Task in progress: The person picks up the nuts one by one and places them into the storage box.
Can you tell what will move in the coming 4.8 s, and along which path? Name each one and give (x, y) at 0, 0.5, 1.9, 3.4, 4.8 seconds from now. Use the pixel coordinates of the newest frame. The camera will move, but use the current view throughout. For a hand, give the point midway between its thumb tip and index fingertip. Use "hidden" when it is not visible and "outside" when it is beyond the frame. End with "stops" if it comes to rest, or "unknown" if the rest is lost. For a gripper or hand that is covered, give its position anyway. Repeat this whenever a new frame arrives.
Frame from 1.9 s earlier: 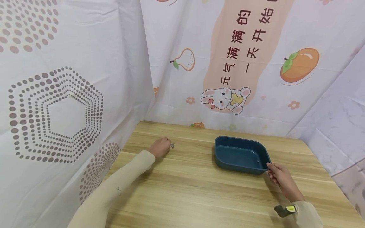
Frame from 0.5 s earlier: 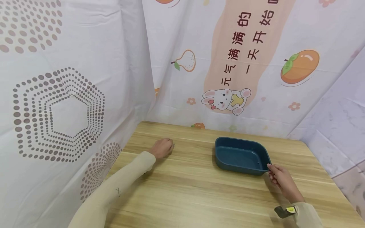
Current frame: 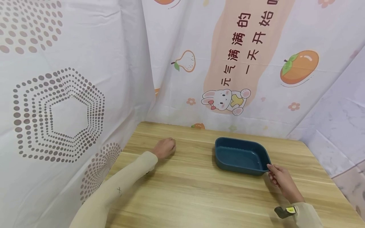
small metal nut: hidden (181, 148) (196, 147) (211, 149) (219, 153)
left hand: (173, 149) (178, 148) (195, 149) (209, 151) (218, 156)

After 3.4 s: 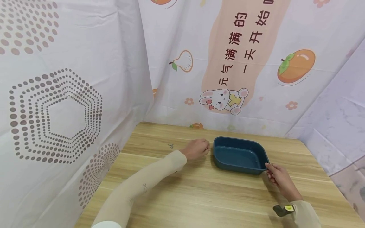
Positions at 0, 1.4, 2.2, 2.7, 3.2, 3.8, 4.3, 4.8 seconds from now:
small metal nut: (209, 148) (217, 152) hidden hidden hidden hidden (248, 166) (248, 166)
left hand: (207, 150) (216, 155) (216, 155) (206, 150) (189, 144) (172, 142) (167, 146) (168, 149)

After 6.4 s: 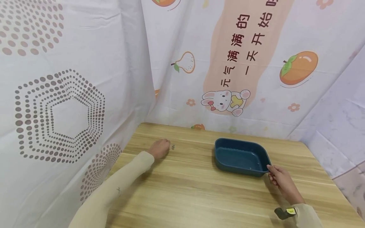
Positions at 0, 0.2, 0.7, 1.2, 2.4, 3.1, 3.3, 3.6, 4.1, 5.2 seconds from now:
small metal nut: hidden hidden hidden (177, 148) (190, 148) (198, 149) (200, 149) (203, 149) (208, 150) (216, 152)
left hand: (166, 148) (167, 148) (170, 150) (174, 149) (188, 150) (196, 151) (199, 151) (201, 151) (206, 152) (214, 154)

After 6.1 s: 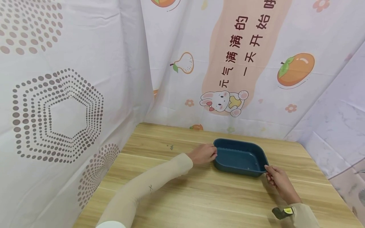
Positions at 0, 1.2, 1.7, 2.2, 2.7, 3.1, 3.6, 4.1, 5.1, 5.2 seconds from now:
small metal nut: (217, 155) hidden (257, 168) stops
left hand: (215, 157) (202, 152) (186, 148) (173, 147) (169, 148) (169, 149) (167, 150) (165, 150) (166, 148) (166, 147)

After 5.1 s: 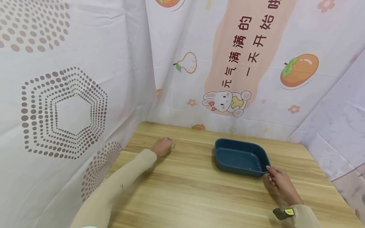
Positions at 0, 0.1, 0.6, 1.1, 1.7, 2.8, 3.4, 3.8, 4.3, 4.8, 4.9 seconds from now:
small metal nut: hidden hidden hidden (177, 146) (184, 146) (199, 148) (208, 149) (213, 151) (216, 152) stops
left hand: (168, 147) (168, 146) (170, 148) (174, 146) (181, 147) (198, 150) (206, 151) (211, 152) (214, 154) (216, 156) (216, 156)

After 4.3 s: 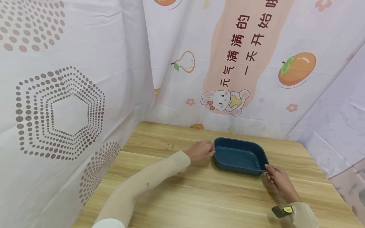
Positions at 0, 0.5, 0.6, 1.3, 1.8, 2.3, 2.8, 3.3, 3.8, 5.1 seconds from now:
left hand: (213, 153) (215, 155) (215, 155) (216, 156) (216, 156) (210, 154) (196, 152) (181, 150) (169, 151) (164, 156)

